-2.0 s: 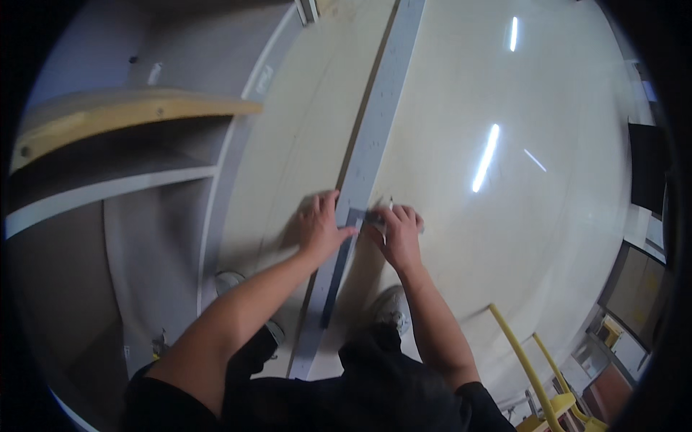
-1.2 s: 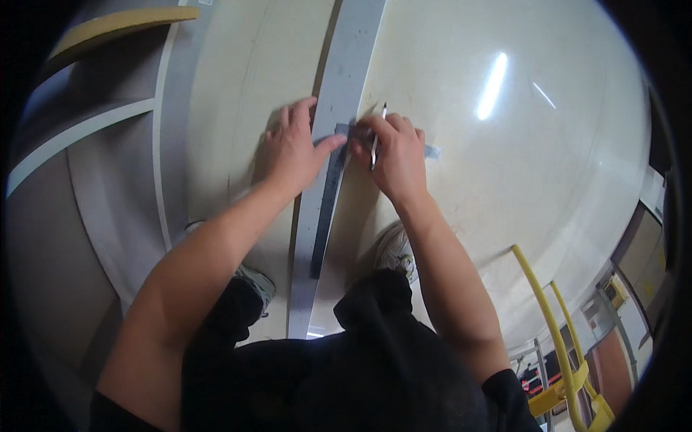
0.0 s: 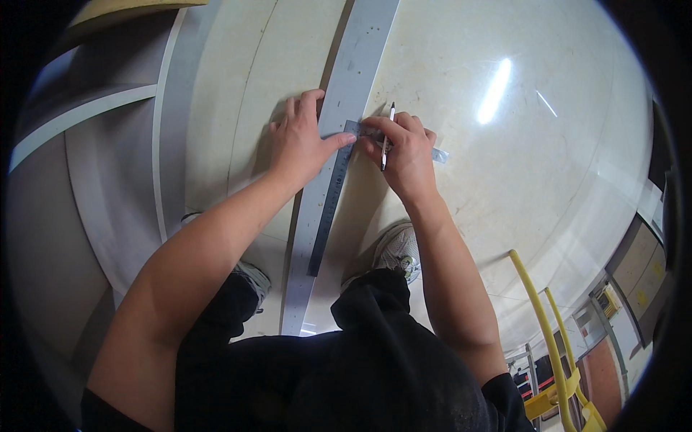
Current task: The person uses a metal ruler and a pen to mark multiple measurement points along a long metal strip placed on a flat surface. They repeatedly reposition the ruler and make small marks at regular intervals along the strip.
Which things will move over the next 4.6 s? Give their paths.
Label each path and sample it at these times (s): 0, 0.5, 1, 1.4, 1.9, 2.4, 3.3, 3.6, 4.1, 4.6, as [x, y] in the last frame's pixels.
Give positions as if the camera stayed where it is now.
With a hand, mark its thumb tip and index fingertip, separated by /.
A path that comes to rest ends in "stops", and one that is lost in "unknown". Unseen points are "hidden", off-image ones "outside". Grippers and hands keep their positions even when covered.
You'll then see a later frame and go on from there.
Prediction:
white pen with black ends: [387, 137] [451, 153] [459, 160] stops
right hand: [368, 143]/[369, 125] [424, 162]/[430, 142] [436, 166]/[440, 150] [435, 166]/[440, 151] [433, 164]/[439, 151] [428, 168]/[442, 143] [434, 165]/[441, 150] stops

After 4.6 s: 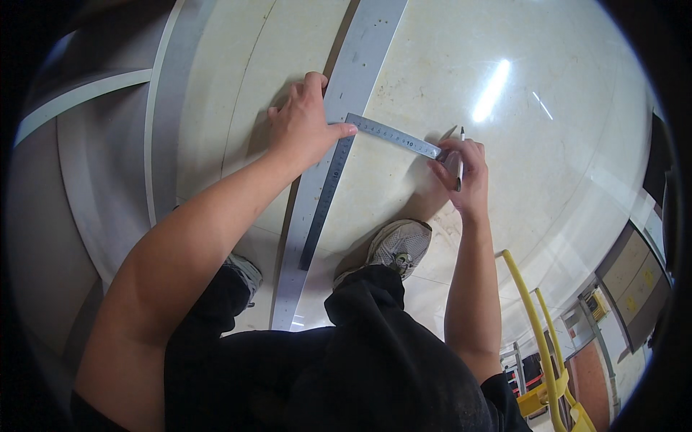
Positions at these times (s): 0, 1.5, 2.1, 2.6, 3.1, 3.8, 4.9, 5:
L-shaped metal square ruler: [343, 149] [345, 156] [346, 155] [346, 156] [346, 155] [346, 153] [374, 187] [372, 186]
white pen with black ends: [461, 159] [385, 133] [386, 134] [385, 133] [384, 132] [492, 158] [473, 178] [476, 182]
left hand: [347, 130]/[320, 85] [344, 129]/[322, 88] [349, 129]/[322, 90] [345, 129]/[323, 89] [348, 128]/[322, 89] [351, 130]/[323, 86] [328, 212]/[294, 170] [329, 214]/[293, 170]
right hand: [436, 161]/[444, 147] [365, 117]/[372, 123] [366, 118]/[373, 123] [366, 117]/[372, 122] [366, 118]/[373, 122] [495, 135]/[489, 127] [459, 173]/[452, 180] [456, 176]/[450, 183]

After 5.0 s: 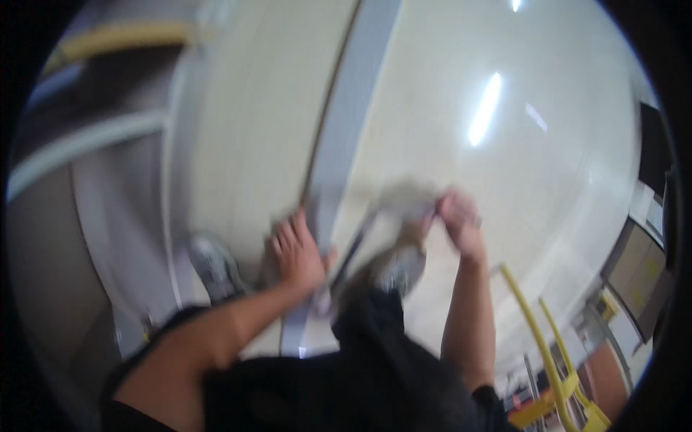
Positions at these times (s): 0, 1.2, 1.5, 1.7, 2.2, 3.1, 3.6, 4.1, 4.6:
L-shaped metal square ruler: [368, 221] [333, 219] [345, 158] [348, 150] [350, 152] [348, 144] [352, 141] [355, 137] [359, 139]
white pen with black ends: [461, 210] [425, 196] [439, 162] [441, 159] [422, 156] [420, 156] [422, 157] [450, 160] [454, 168]
left hand: [330, 248]/[297, 209] [326, 179]/[314, 157] [338, 147]/[321, 138] [343, 164]/[322, 146] [343, 170]/[323, 142] [353, 152]/[329, 152] [352, 150]/[337, 144] [354, 150]/[340, 145] [355, 152]/[344, 147]
right hand: [442, 206]/[437, 213] [408, 188]/[403, 200] [424, 148]/[418, 160] [422, 143]/[419, 152] [401, 158]/[406, 143] [394, 157]/[402, 144] [396, 158]/[404, 144] [440, 142]/[450, 131] [429, 158]/[443, 146]

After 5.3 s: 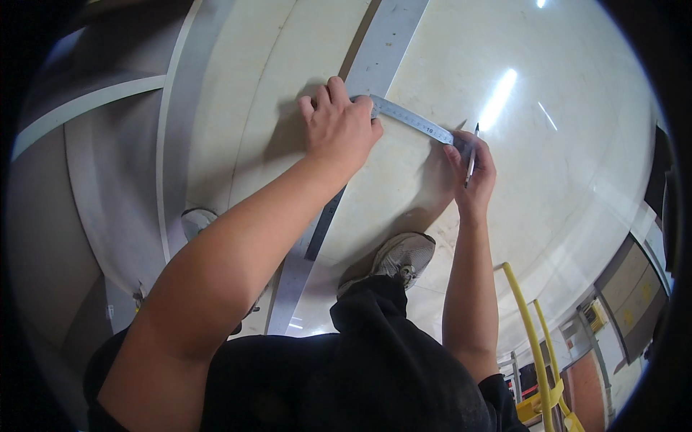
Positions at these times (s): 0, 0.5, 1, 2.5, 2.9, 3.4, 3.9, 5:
white pen with black ends: [472, 157] [495, 162] [438, 97] [411, 97] [411, 96] [466, 111] [482, 135] [411, 99]
right hand: [447, 148]/[459, 135] [489, 141]/[489, 126] [413, 80]/[411, 84] [385, 91]/[391, 93] [386, 91]/[391, 93] [449, 90]/[447, 90] [468, 111]/[468, 112] [387, 89]/[392, 94]

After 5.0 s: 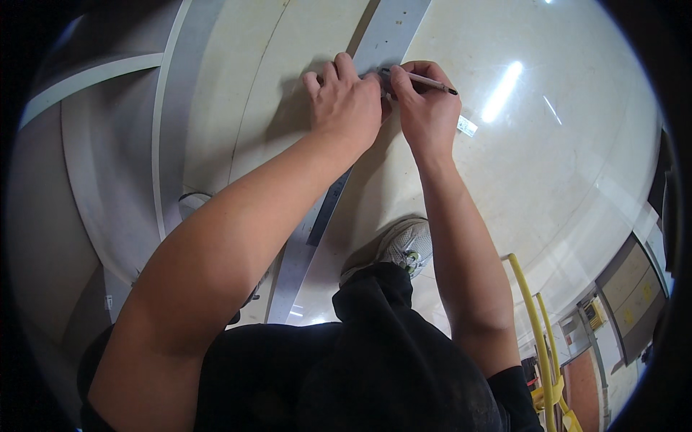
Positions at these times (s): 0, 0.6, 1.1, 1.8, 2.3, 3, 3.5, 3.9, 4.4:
L-shaped metal square ruler: [385, 89] [385, 89] [379, 109] [388, 125] [371, 134] [373, 131] [371, 133] [364, 151] [364, 151]
white pen with black ends: [422, 80] [494, 130] [496, 144] [488, 143] [473, 164] [476, 170] [430, 141] [418, 125] [421, 127]
long gray metal strip: [375, 58] [375, 58] [375, 58] [372, 96] stops
left hand: [376, 101]/[367, 93] [381, 101]/[366, 92] [354, 117]/[330, 94] [366, 120]/[349, 72] [377, 138]/[352, 113] [376, 140]/[357, 124] [374, 142]/[340, 109] [369, 139]/[332, 105] [369, 139]/[334, 105]
right hand: [396, 69]/[402, 75] [490, 104]/[486, 97] [489, 123]/[489, 119] [486, 125]/[484, 124] [467, 143]/[463, 145] [458, 145]/[467, 148] [403, 145]/[409, 126] [392, 134]/[396, 118] [392, 133]/[397, 119]

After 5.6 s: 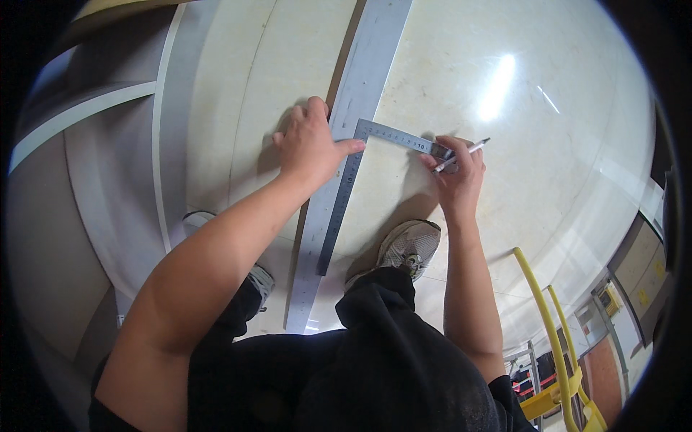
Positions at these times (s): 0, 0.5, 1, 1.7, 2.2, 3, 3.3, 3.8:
white pen with black ends: [462, 154] [467, 160] [466, 161] [468, 161] [440, 128] [398, 132] stops
right hand: [422, 157]/[439, 140] [431, 160]/[444, 146] [431, 160]/[446, 146] [431, 160]/[451, 141] [420, 112]/[415, 103] [375, 120]/[380, 123] stops

